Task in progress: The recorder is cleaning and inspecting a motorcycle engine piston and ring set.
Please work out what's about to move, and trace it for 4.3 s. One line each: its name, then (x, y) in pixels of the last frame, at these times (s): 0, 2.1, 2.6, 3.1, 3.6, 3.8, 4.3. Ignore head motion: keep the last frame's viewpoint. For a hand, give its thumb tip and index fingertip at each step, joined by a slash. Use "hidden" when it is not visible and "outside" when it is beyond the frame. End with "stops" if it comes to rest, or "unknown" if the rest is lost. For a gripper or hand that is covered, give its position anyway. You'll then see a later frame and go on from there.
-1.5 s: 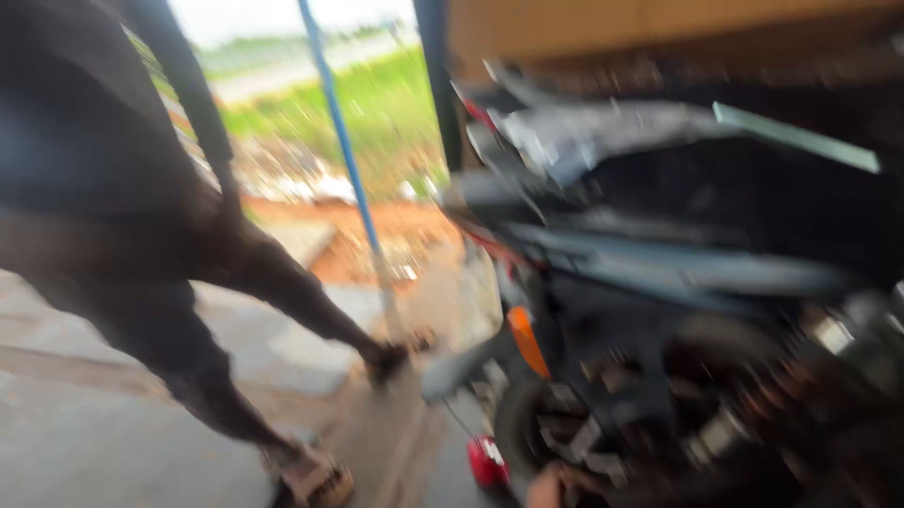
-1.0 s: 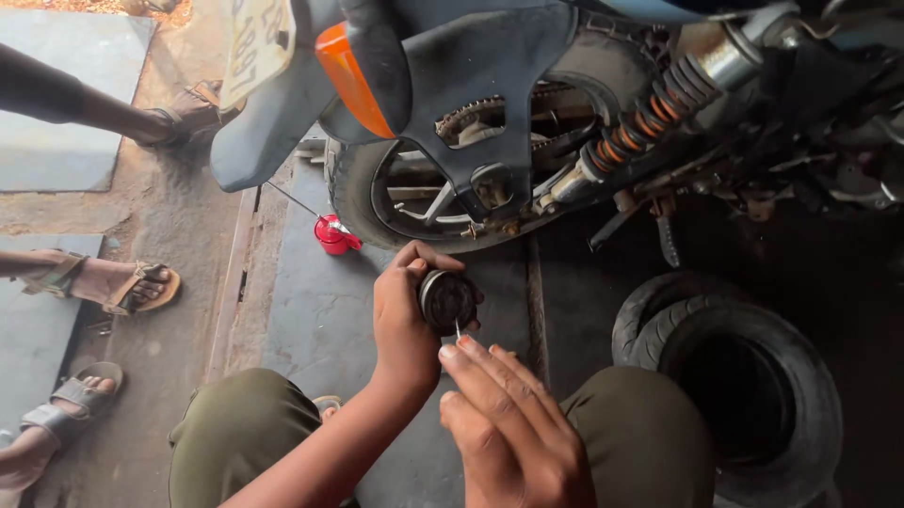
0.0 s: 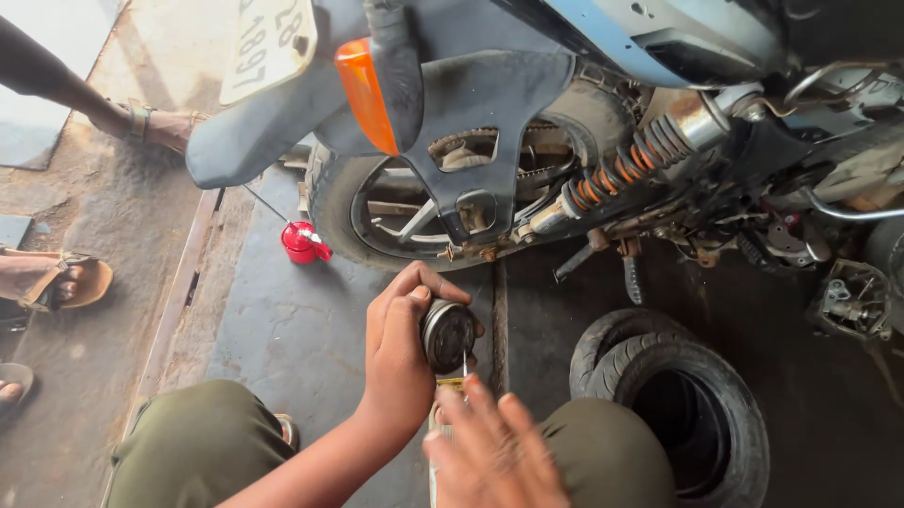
metal engine piston with rings: (448, 334) (534, 277) (450, 325) (454, 332) (476, 336) (470, 315) (470, 313)
small green-handled screwdriver: (465, 371) hidden (482, 372) (472, 374) (475, 374) (474, 360) (473, 355)
left hand: (414, 287)/(458, 302) (507, 262)/(531, 266) (410, 276)/(450, 301) (420, 282)/(456, 295) (470, 302)/(474, 297) (459, 289)/(466, 288) (446, 287)/(468, 290)
right hand: (442, 445)/(446, 428) (413, 381)/(389, 363) (490, 396)/(489, 374) (480, 386)/(460, 391) (482, 380)/(474, 405) (477, 374)/(471, 400) (474, 375)/(463, 400)

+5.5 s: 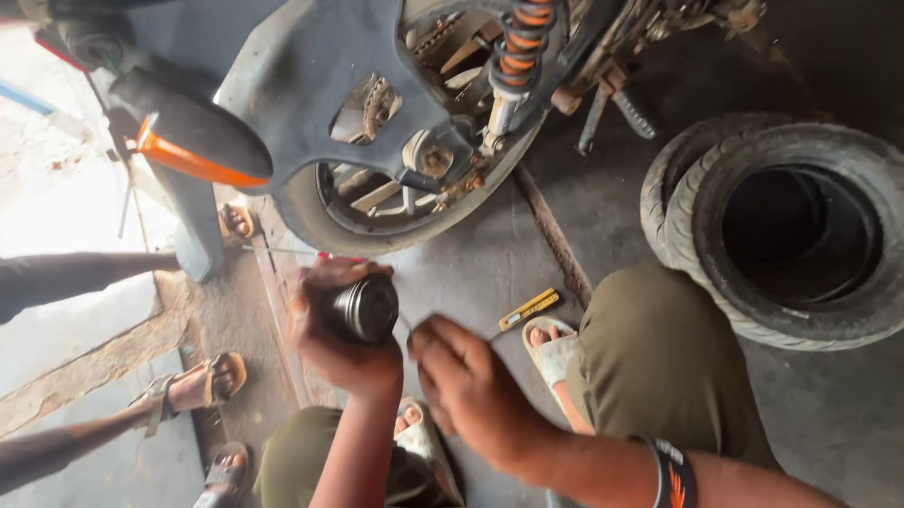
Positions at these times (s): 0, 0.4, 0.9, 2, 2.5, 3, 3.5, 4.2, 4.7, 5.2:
metal engine piston with rings: (366, 308) (361, 317) (357, 322) (345, 325) (339, 331) (349, 339) (360, 342) (377, 327) (367, 332) (361, 338)
small green-handled screwdriver: hidden (412, 328) hidden (388, 332) (383, 337) (391, 350) (400, 351) (395, 339) (393, 346) (389, 352)
left hand: (337, 304)/(358, 283) (293, 311)/(342, 284) (359, 289)/(327, 286) (276, 310)/(329, 296) (268, 311)/(325, 298) (292, 310)/(341, 305) (318, 299)/(370, 309) (328, 288)/(374, 298) (317, 290)/(366, 300) (317, 296)/(363, 301)
right hand: (417, 347)/(418, 370) (414, 338)/(422, 351) (412, 347)/(415, 347) (401, 360)/(405, 356) (397, 360)/(402, 356) (400, 360)/(408, 357) (404, 357)/(414, 364) (399, 352)/(413, 351) (398, 353)/(409, 353) (392, 359)/(407, 358)

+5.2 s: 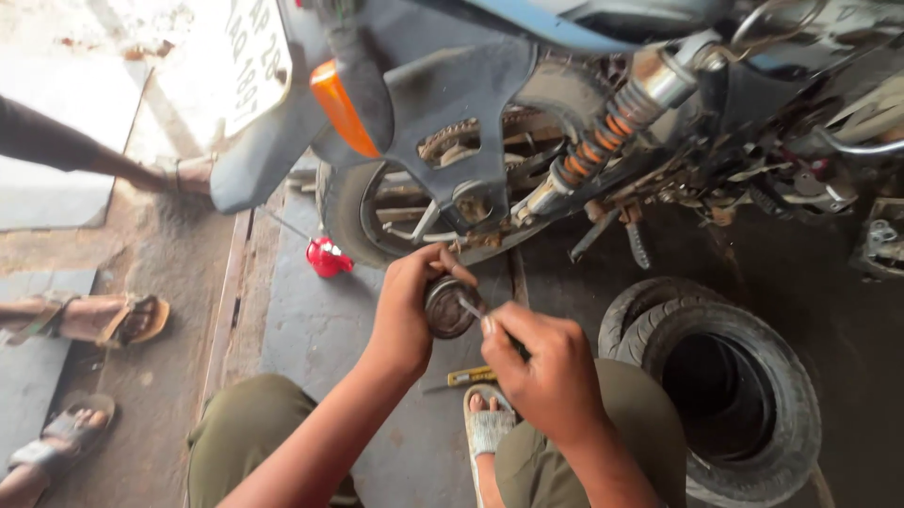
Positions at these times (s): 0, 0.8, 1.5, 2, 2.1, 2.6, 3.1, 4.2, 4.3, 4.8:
metal engine piston with rings: (449, 308) (464, 323) (457, 307) (463, 312) (459, 314) (459, 304) (451, 285) (466, 287) (469, 282) (475, 287)
small green-handled screwdriver: (487, 322) (497, 329) (471, 337) (505, 317) (497, 326) (516, 310) (486, 332) (495, 314) (503, 313) (517, 309)
left hand: (435, 259)/(463, 280) (447, 274)/(472, 294) (434, 268)/(465, 285) (433, 271)/(466, 289) (435, 274)/(469, 289) (444, 263)/(467, 279) (424, 248)/(454, 259) (456, 274)/(474, 254) (469, 287)/(479, 255) (501, 318)/(492, 263)
right hand: (491, 327)/(498, 332) (489, 338)/(496, 344) (485, 344)/(489, 350) (496, 337)/(498, 340) (503, 332)/(506, 338) (518, 320)/(517, 325) (482, 338)/(486, 333) (494, 322)/(493, 326) (502, 318)/(500, 324) (521, 315)/(521, 304)

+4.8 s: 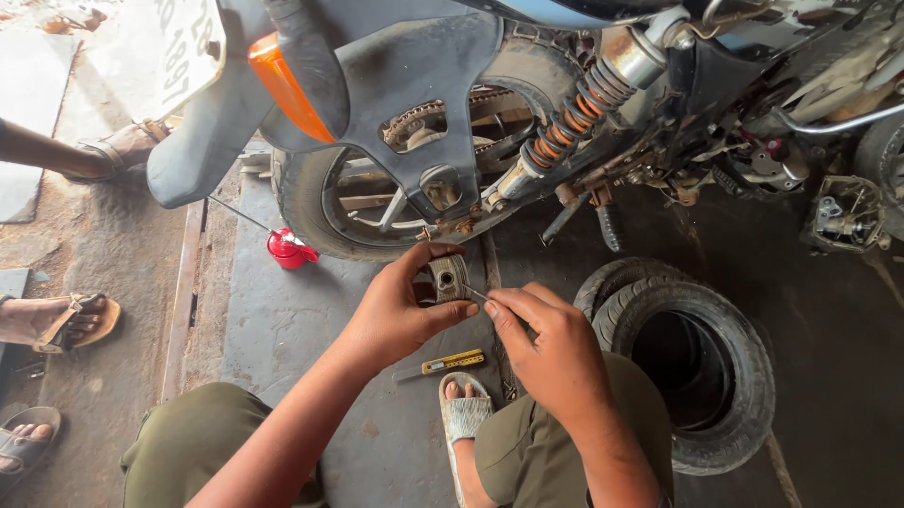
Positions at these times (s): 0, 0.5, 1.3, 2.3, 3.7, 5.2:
metal engine piston with rings: (444, 279) (450, 289) (461, 297) (412, 353) (413, 322) (420, 319)
small green-handled screwdriver: (489, 301) (516, 279) (533, 277) (467, 338) (470, 310) (489, 327)
left hand: (472, 311)/(460, 253) (477, 323)/(467, 260) (473, 326)/(480, 254) (407, 296)/(433, 328) (368, 276)/(425, 302) (383, 250)/(440, 286)
right hand: (493, 306)/(492, 295) (518, 286)/(519, 280) (488, 301)/(513, 266) (453, 342)/(459, 323) (438, 320)/(459, 314) (457, 336)/(487, 300)

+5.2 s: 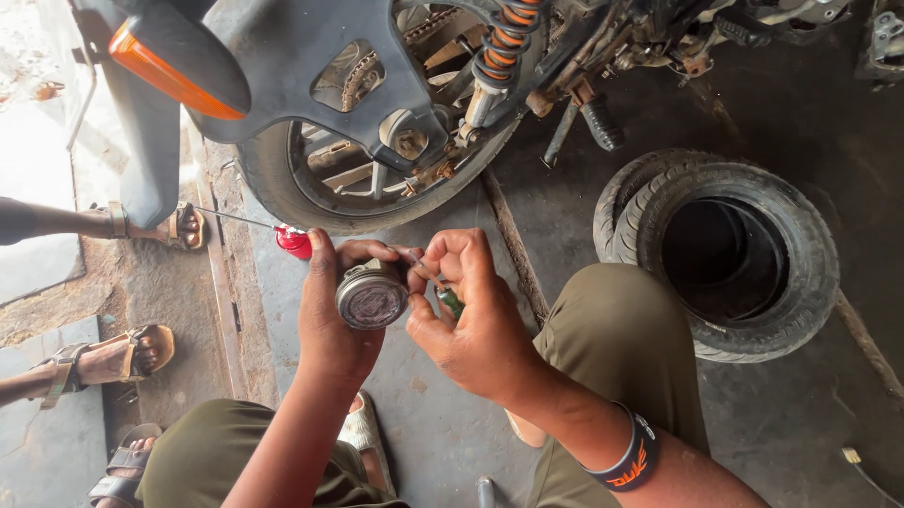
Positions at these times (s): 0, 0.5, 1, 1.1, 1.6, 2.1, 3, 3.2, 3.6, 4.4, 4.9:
metal engine piston with rings: (371, 296) (369, 291) (357, 302) (357, 302) (347, 295) (380, 263) (371, 258) (391, 264) (410, 258) (346, 245) (312, 271)
small green-handled screwdriver: (441, 288) (443, 294) (424, 331) (431, 326) (430, 328) (457, 271) (426, 290) (445, 281) (441, 272) (435, 256) (382, 301)
left hand: (308, 236)/(383, 255) (306, 238)/(362, 251) (310, 239)/(349, 278) (310, 238)/(350, 277) (298, 239)/(335, 271) (310, 288)/(358, 208) (342, 256)/(358, 216) (345, 253)/(367, 239) (378, 278)/(392, 232) (324, 234)/(333, 222) (222, 240)/(289, 239)
right hand: (411, 305)/(428, 260) (413, 285)/(425, 245) (393, 308)/(402, 290) (392, 307)/(406, 289) (385, 313)/(397, 286) (389, 307)/(417, 221) (382, 307)/(386, 226) (383, 286)/(405, 221) (438, 242)/(424, 222) (421, 273)/(412, 244) (378, 317)/(379, 301)

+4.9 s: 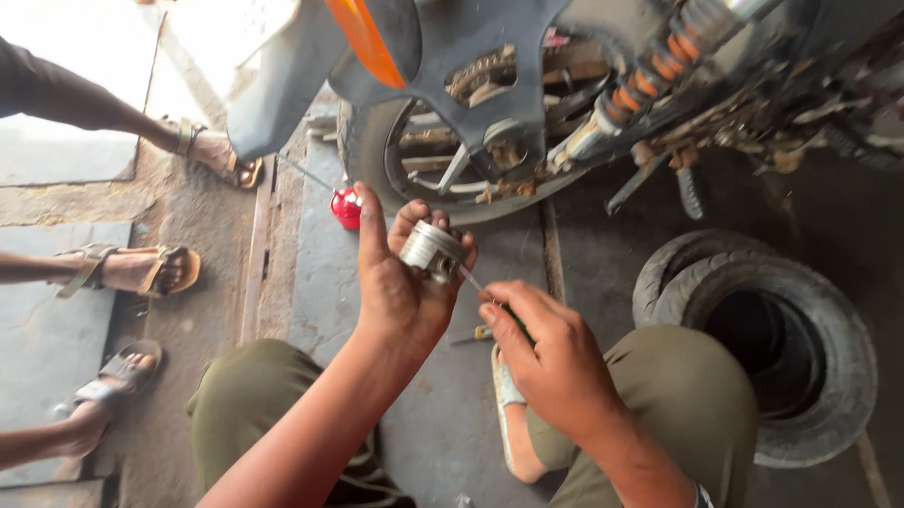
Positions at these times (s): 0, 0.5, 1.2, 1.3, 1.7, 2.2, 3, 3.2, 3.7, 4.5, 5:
metal engine piston with rings: (431, 250) (495, 281) (456, 258) (456, 257) (462, 259) (461, 270) (459, 269) (452, 269) (468, 260) (451, 251) (460, 260)
small green-handled screwdriver: (493, 299) (523, 285) (497, 299) (493, 298) (499, 295) (499, 294) (502, 293) (497, 298) (492, 290) (483, 277) (498, 290)
left hand: (364, 194)/(420, 213) (446, 228)/(498, 250) (453, 218)/(470, 220) (453, 220)/(466, 222) (462, 230)/(471, 232) (452, 228)/(468, 238) (453, 234)/(468, 241) (445, 233)/(460, 240) (456, 225)/(470, 231) (432, 208)/(456, 222) (442, 225)/(463, 234)
right hand: (488, 313)/(488, 299) (499, 308)/(510, 260) (498, 302)/(494, 301) (495, 303)/(493, 299) (504, 300)/(500, 292) (501, 297)/(497, 290) (467, 287)/(491, 301) (460, 286)/(488, 300) (461, 282)/(493, 304) (485, 281)/(483, 279) (464, 272)/(486, 288)

